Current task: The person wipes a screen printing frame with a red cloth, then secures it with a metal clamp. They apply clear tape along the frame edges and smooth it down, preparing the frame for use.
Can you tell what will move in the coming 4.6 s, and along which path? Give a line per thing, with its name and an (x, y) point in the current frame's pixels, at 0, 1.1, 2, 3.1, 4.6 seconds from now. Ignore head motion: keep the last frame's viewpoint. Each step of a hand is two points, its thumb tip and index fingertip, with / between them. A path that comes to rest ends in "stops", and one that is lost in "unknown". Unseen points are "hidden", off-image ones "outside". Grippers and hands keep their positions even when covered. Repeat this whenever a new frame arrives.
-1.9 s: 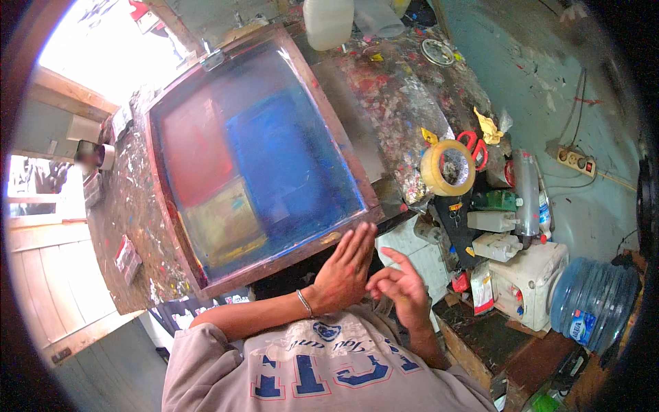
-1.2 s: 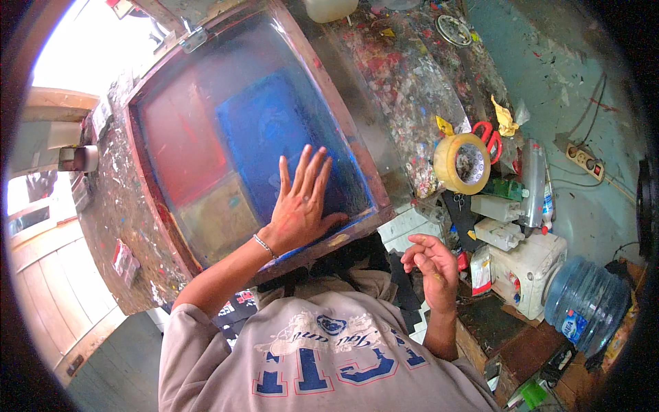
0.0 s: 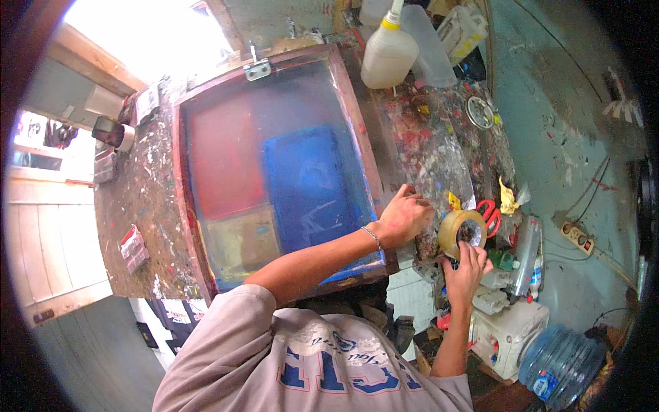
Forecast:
roll of clear packing tape: (463, 234) (468, 282) (366, 330) (402, 370) (462, 219)
left hand: (423, 224)/(424, 219) (428, 266)/(440, 250) (108, 225)/(113, 225) (59, 346)/(56, 334) (47, 286)/(39, 282)
right hand: (445, 261)/(461, 241) (449, 318)/(463, 302) (362, 346)/(368, 307) outside outside/(362, 396)

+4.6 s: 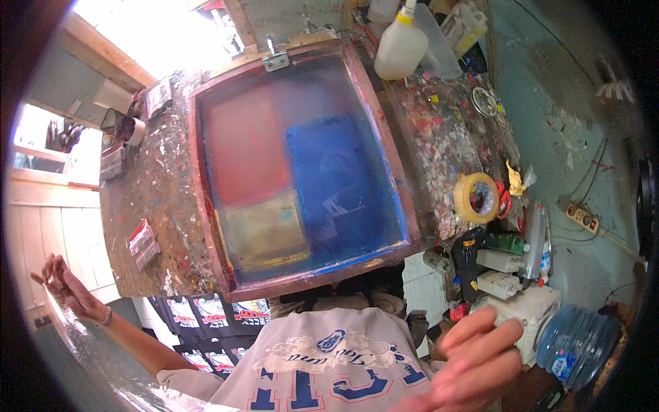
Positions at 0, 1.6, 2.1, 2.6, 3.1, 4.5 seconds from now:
strip of clear tape: (108, 371) (292, 181) (292, 182) (295, 186) (292, 184) (288, 193)
left hand: (49, 281)/(40, 276) (256, 72)/(250, 69) (263, 84)/(253, 80) (266, 87)/(254, 81) (266, 86)/(255, 82) (301, 203)/(276, 147)
right hand: (399, 379)/(441, 339) (313, 348)/(319, 283) (317, 343)/(318, 279) (317, 344)/(316, 279) (316, 344)/(317, 279) (309, 342)/(315, 274)

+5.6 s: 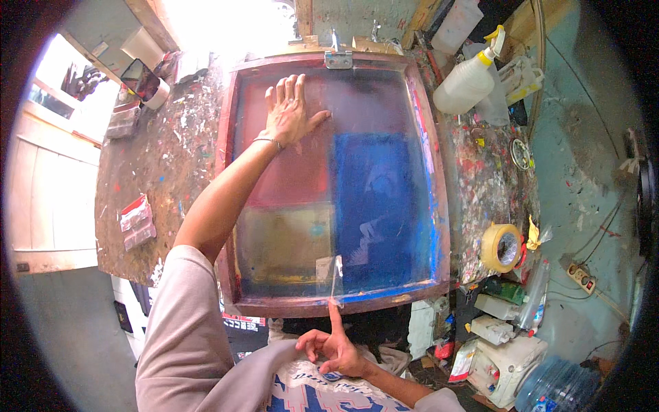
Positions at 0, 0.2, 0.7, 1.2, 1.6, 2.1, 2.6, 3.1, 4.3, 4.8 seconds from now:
roll of clear packing tape: (501, 247) (501, 247) (501, 247) (501, 247) (501, 247) (501, 247) (501, 247) (501, 245) (404, 350) (456, 357)
left hand: (325, 113)/(301, 73) (331, 147)/(311, 99) (332, 205)/(317, 147) (334, 252)/(323, 194) (337, 274)/(334, 217) (334, 277)/(333, 223) (303, 286)/(306, 231) (475, 235)/(501, 213) (185, 250)/(179, 254) (35, 249)/(35, 223)
right hand: (319, 371)/(330, 300) (321, 372)/(329, 302) (317, 371)/(328, 298) (311, 376)/(319, 304) (303, 383)/(295, 324) (312, 374)/(301, 325) (344, 359)/(336, 319) (477, 264)/(494, 248) (402, 379)/(403, 330) (427, 407)/(424, 383)

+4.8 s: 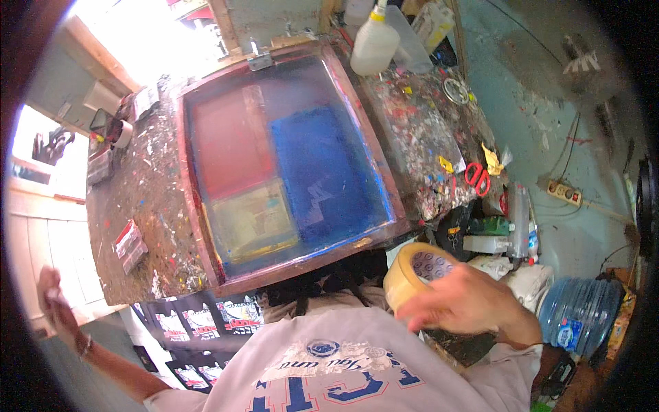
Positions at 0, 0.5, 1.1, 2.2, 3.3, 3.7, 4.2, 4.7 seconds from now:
roll of clear packing tape: (420, 278) (460, 305) (466, 172) (455, 177) stops
strip of clear tape: hidden hidden (105, 365) (103, 347) (266, 174) (266, 176) (262, 175) (259, 175)
right hand: (408, 337)/(396, 312) (437, 377)/(452, 358) (439, 181)/(443, 165) (342, 396)/(350, 378) (301, 318)/(288, 268) (300, 318)/(288, 268) (298, 320)/(286, 266) (287, 318)/(282, 263)

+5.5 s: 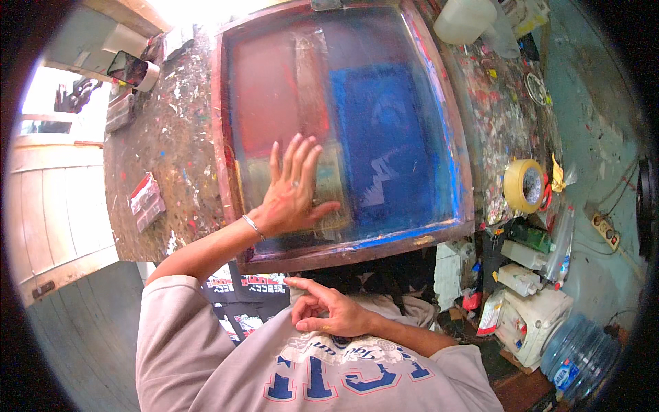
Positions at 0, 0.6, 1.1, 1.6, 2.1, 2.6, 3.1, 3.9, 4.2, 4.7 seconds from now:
roll of clear packing tape: (524, 185) (524, 185) (524, 185) (524, 185) (524, 185) (525, 182) (472, 276) (525, 325) (542, 324) (542, 322)
left hand: (335, 208)/(317, 148) (314, 146)/(304, 103) (294, 66)/(285, 43) (314, 79)/(316, 52) (402, 127)/(419, 85) (505, 170)/(504, 168) (284, 222)/(296, 216) (78, 344)/(84, 347) (77, 349)/(82, 354) (74, 334)/(75, 342)
right hand: (298, 326)/(284, 280) (330, 296)/(317, 269) (387, 253)/(378, 229) (414, 223)/(407, 201) (508, 210)/(522, 199) (514, 206)/(524, 197) (464, 304)/(476, 251) (494, 400)/(497, 380) (507, 393)/(517, 372) (513, 392)/(524, 368)

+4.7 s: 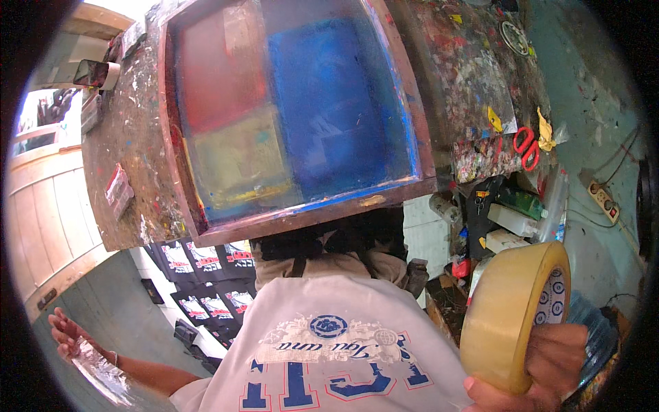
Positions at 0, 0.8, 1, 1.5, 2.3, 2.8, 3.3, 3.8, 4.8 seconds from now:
roll of clear packing tape: (517, 312) (519, 144) stops
strip of clear tape: hidden (135, 321) (141, 316) (162, 336) (312, 202) (314, 199) (318, 205) (314, 191) (329, 189)
left hand: (67, 328)/(69, 334) (71, 267)/(71, 267) (75, 272)/(74, 269) (84, 265)/(83, 257) (228, 215)/(222, 217) (236, 216)/(228, 215) (223, 214)/(215, 215) (231, 210)/(219, 209) (265, 199)/(262, 181)
right hand: (468, 402)/(484, 374) (487, 140)/(504, 108) (496, 155)/(540, 115) outside/(464, 401) (418, 173)/(430, 178) (413, 169)/(426, 172) (430, 177)/(443, 181) (409, 164)/(422, 164) (411, 160)/(411, 138)

